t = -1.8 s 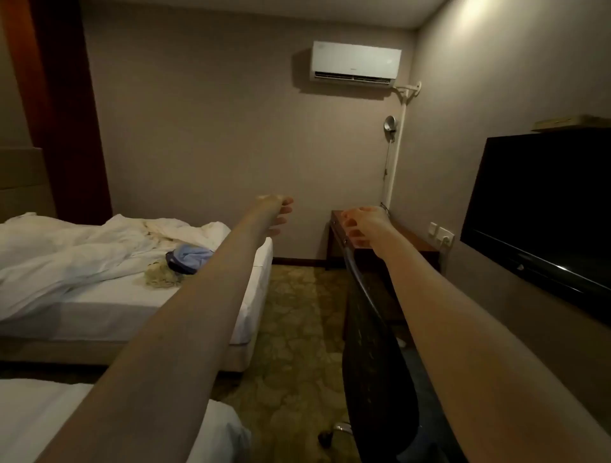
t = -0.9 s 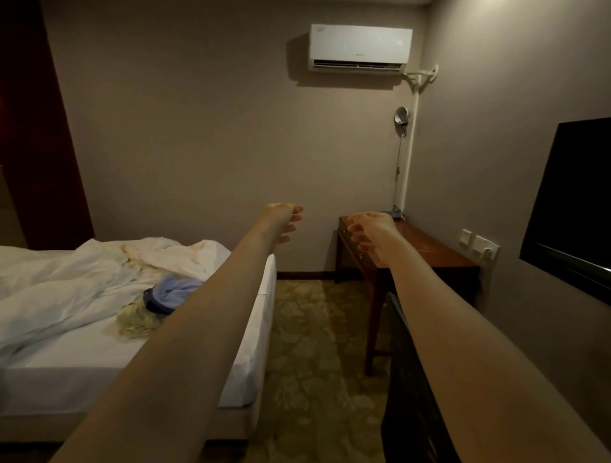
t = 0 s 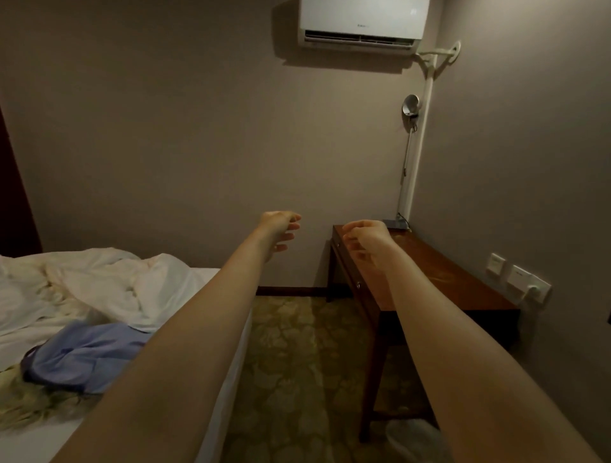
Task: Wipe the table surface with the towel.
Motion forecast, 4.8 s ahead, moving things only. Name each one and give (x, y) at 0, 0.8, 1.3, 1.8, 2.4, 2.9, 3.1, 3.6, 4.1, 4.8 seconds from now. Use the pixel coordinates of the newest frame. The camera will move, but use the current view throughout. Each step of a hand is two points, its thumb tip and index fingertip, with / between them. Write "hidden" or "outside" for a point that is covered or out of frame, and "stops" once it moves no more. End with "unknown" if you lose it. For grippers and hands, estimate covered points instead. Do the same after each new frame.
left hand: (295, 215)/(301, 218) (285, 184)/(290, 185) (304, 174)/(307, 174) (308, 180)/(310, 181) (314, 180)/(317, 182) (338, 182)/(341, 184) (346, 185)/(349, 187) (368, 194)/(371, 197) (383, 211)/(382, 210) (389, 222)/(388, 219)
right hand: (354, 234)/(343, 232) (317, 194)/(311, 193) (326, 184)/(322, 183) (330, 188)/(325, 186) (334, 188)/(331, 187) (357, 192)/(355, 191) (367, 197)/(363, 195) (382, 211)/(380, 209) (390, 221)/(389, 221) (398, 225)/(400, 228)

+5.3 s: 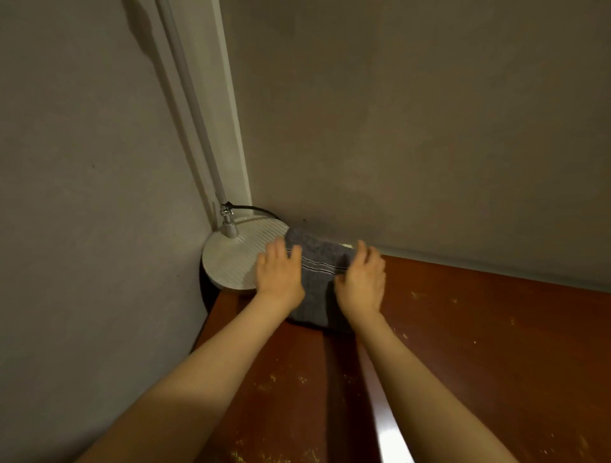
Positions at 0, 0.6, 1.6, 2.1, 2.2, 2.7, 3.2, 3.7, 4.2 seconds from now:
folded gray towel: (320, 279) (320, 282) (488, 317) (494, 315) (498, 317) (366, 302) (247, 340) (288, 344) (447, 373)
left hand: (296, 276)/(292, 244) (313, 276)/(312, 247) (483, 310)/(474, 281) (472, 304)/(479, 291) (480, 303)/(494, 292) (361, 292)/(373, 276) (207, 326)/(216, 304) (266, 328)/(256, 296) (431, 348)/(417, 311)
right hand: (343, 270)/(363, 241) (312, 271)/(314, 250) (487, 310)/(482, 284) (496, 308)/(504, 289) (497, 304)/(503, 295) (376, 296)/(377, 270) (220, 339)/(230, 304) (265, 348)/(266, 308) (439, 378)/(425, 325)

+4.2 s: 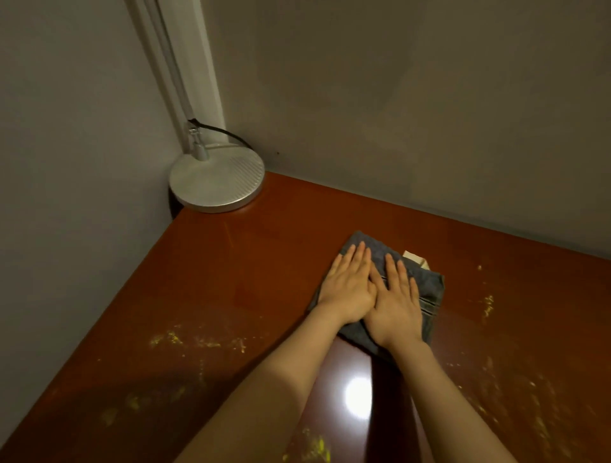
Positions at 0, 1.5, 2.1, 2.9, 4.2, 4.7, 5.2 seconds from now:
folded gray towel: (380, 296) (414, 257) (474, 276) (267, 264) (161, 353) (329, 390) (446, 430)
left hand: (369, 274)/(365, 241) (396, 240)/(392, 212) (459, 262)/(448, 244) (244, 217)/(259, 201) (146, 314)/(130, 284) (324, 344)/(309, 306) (444, 378)/(430, 335)
right hand: (365, 294)/(370, 255) (397, 260)/(397, 226) (472, 273)/(489, 239) (284, 214)/(308, 192) (156, 336)/(173, 319) (331, 371)/(338, 326) (455, 400)/(463, 363)

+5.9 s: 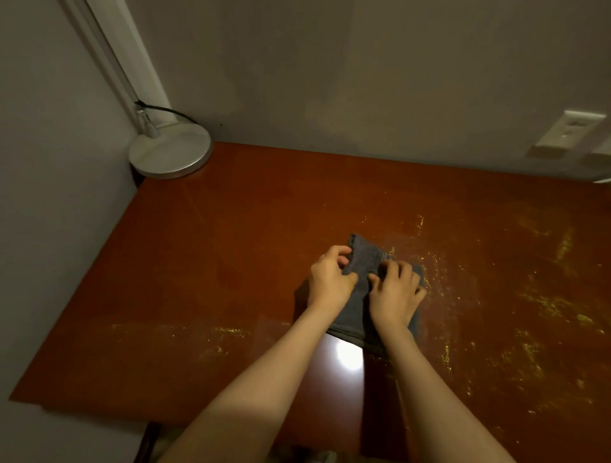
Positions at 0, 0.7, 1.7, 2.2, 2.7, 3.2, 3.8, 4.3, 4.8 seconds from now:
folded gray towel: (366, 294) (201, 298) (82, 361) (132, 359) (257, 357) (425, 378) (432, 385) (314, 401) (253, 395)
left hand: (353, 272)/(349, 250) (193, 271)/(199, 238) (47, 350)/(36, 320) (101, 345)/(88, 316) (233, 337)/(220, 306) (405, 352)/(394, 316) (407, 365)/(415, 340) (303, 379)/(298, 368) (225, 382)/(227, 339)
right hand: (374, 273)/(388, 261) (228, 264)/(247, 236) (29, 358)/(60, 315) (93, 353)/(115, 313) (234, 343)/(243, 306) (409, 353)/(416, 323) (450, 362)/(467, 330) (350, 365)/(350, 349) (229, 379)/(247, 337)

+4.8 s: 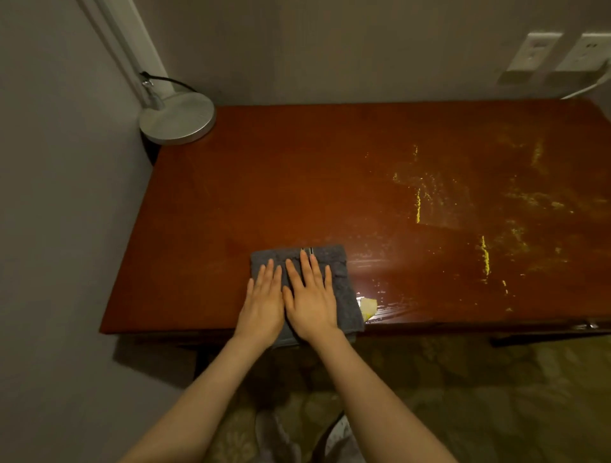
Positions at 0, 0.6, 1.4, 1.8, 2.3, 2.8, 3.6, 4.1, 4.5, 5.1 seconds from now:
folded gray towel: (305, 294) (422, 276) (470, 261) (351, 264) (345, 228) (377, 219) (471, 210) (385, 190) (343, 196) (333, 168)
left hand: (280, 287)/(274, 256) (396, 267)/(387, 237) (446, 248)/(458, 242) (305, 252)/(316, 242) (327, 210)/(313, 191) (365, 196)/(353, 176) (446, 194)/(431, 175) (364, 169)/(366, 161) (310, 185)/(300, 157) (318, 151)/(307, 138)
right hand: (284, 281)/(290, 254) (406, 262)/(404, 236) (449, 249)/(461, 222) (335, 259)/(337, 242) (329, 220)/(330, 198) (363, 215)/(367, 200) (456, 197)/(464, 181) (377, 195)/(385, 173) (333, 190)/(332, 169) (324, 153)/(325, 140)

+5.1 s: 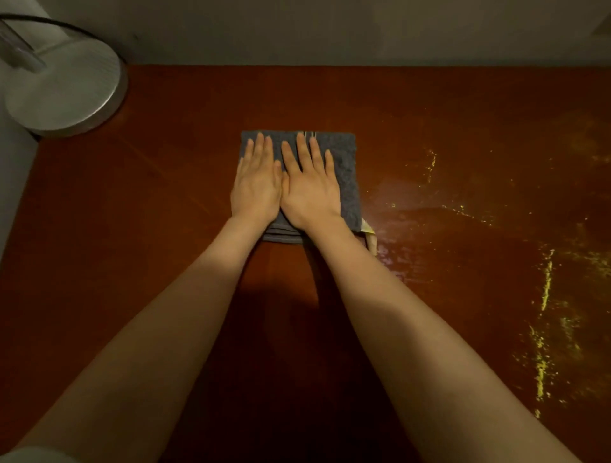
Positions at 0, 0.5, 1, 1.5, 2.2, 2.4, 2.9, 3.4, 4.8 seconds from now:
folded gray towel: (299, 186) (349, 176) (509, 189) (514, 191) (382, 161) (381, 152) (389, 119) (478, 121) outside
left hand: (275, 160)/(261, 133) (330, 148)/(314, 121) (499, 160)/(491, 128) (489, 153)/(449, 140) (332, 128)/(318, 93) (354, 127)/(349, 101) (368, 89)/(359, 65) (467, 89)/(456, 63) outside
right hand: (283, 165)/(289, 138) (341, 154)/(344, 126) (510, 169)/(521, 143) (521, 174)/(533, 142) (361, 143)/(365, 118) (364, 126)/(367, 99) (375, 102)/(380, 65) (467, 100)/(476, 65) outside

